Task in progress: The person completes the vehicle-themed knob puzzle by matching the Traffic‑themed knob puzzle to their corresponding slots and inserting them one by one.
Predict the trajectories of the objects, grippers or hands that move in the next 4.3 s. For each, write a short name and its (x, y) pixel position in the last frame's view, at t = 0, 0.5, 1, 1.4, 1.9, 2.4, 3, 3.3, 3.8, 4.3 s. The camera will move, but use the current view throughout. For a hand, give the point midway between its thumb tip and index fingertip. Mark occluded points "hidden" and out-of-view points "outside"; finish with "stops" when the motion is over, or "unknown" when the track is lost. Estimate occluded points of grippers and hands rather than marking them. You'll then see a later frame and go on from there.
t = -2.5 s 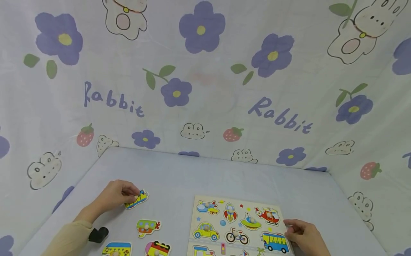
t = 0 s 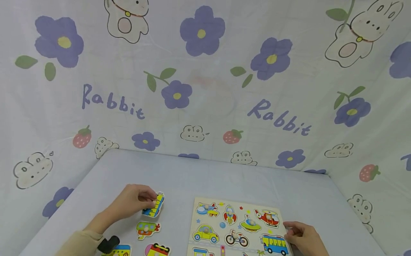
blue and yellow bus puzzle piece: (153, 206) (183, 212) (222, 221) (247, 230) (265, 241) (269, 243) (273, 243) stops
left hand: (164, 195) (188, 200) (222, 210) (246, 218) (262, 225) (263, 230) (270, 228) (274, 229) stops

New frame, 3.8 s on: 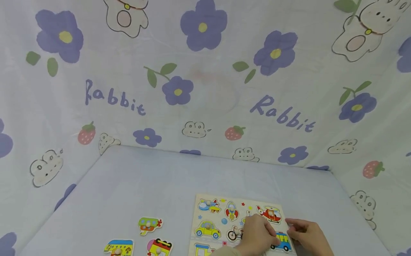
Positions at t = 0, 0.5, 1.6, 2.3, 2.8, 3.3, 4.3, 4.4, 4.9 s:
left hand: (276, 228) (276, 228) (275, 227) (233, 222) (170, 211) (169, 235) (168, 242) (169, 242) (174, 233)

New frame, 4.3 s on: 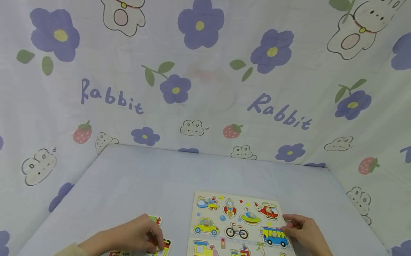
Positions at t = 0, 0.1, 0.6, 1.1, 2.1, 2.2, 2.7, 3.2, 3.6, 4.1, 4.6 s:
pink and yellow train puzzle piece: (160, 247) (160, 247) (163, 242) (177, 239) (192, 244) (193, 244) (197, 246) (203, 249) (205, 251) stops
left hand: (167, 239) (168, 240) (173, 231) (186, 226) (199, 228) (199, 228) (202, 230) (207, 237) stops

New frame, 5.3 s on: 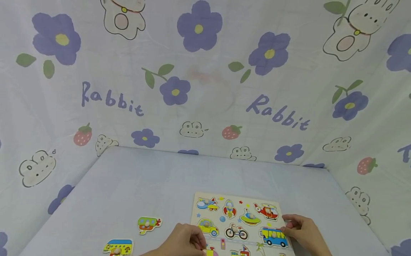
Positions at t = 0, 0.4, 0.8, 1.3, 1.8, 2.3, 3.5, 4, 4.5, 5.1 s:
blue and yellow ship puzzle piece: (118, 249) (118, 249) (121, 244) (121, 244) (123, 243) (123, 241) (174, 219) (212, 240) (229, 249) (234, 250)
left hand: (208, 239) (166, 228) (136, 238) (130, 239) (132, 238) (130, 236) (185, 207) (219, 226) (232, 238) (234, 238)

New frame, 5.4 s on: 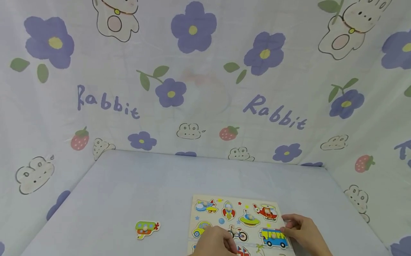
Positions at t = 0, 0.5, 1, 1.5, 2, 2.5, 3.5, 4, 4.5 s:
left hand: (237, 242) (244, 243) (245, 243) (245, 242) (245, 242) (245, 242) (172, 206) (158, 212) (159, 219)

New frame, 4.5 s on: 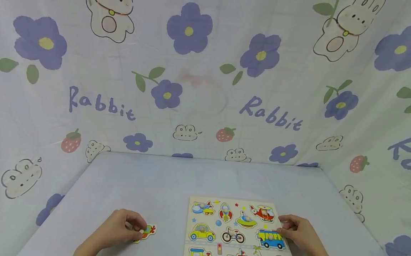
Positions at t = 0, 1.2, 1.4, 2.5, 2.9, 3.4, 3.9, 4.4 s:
green and red submarine puzzle piece: (143, 232) (160, 220) (173, 220) (264, 249) (264, 253) (267, 254) (269, 253) (272, 254)
left hand: (155, 223) (170, 209) (183, 209) (264, 233) (263, 239) (261, 240) (264, 239) (270, 242)

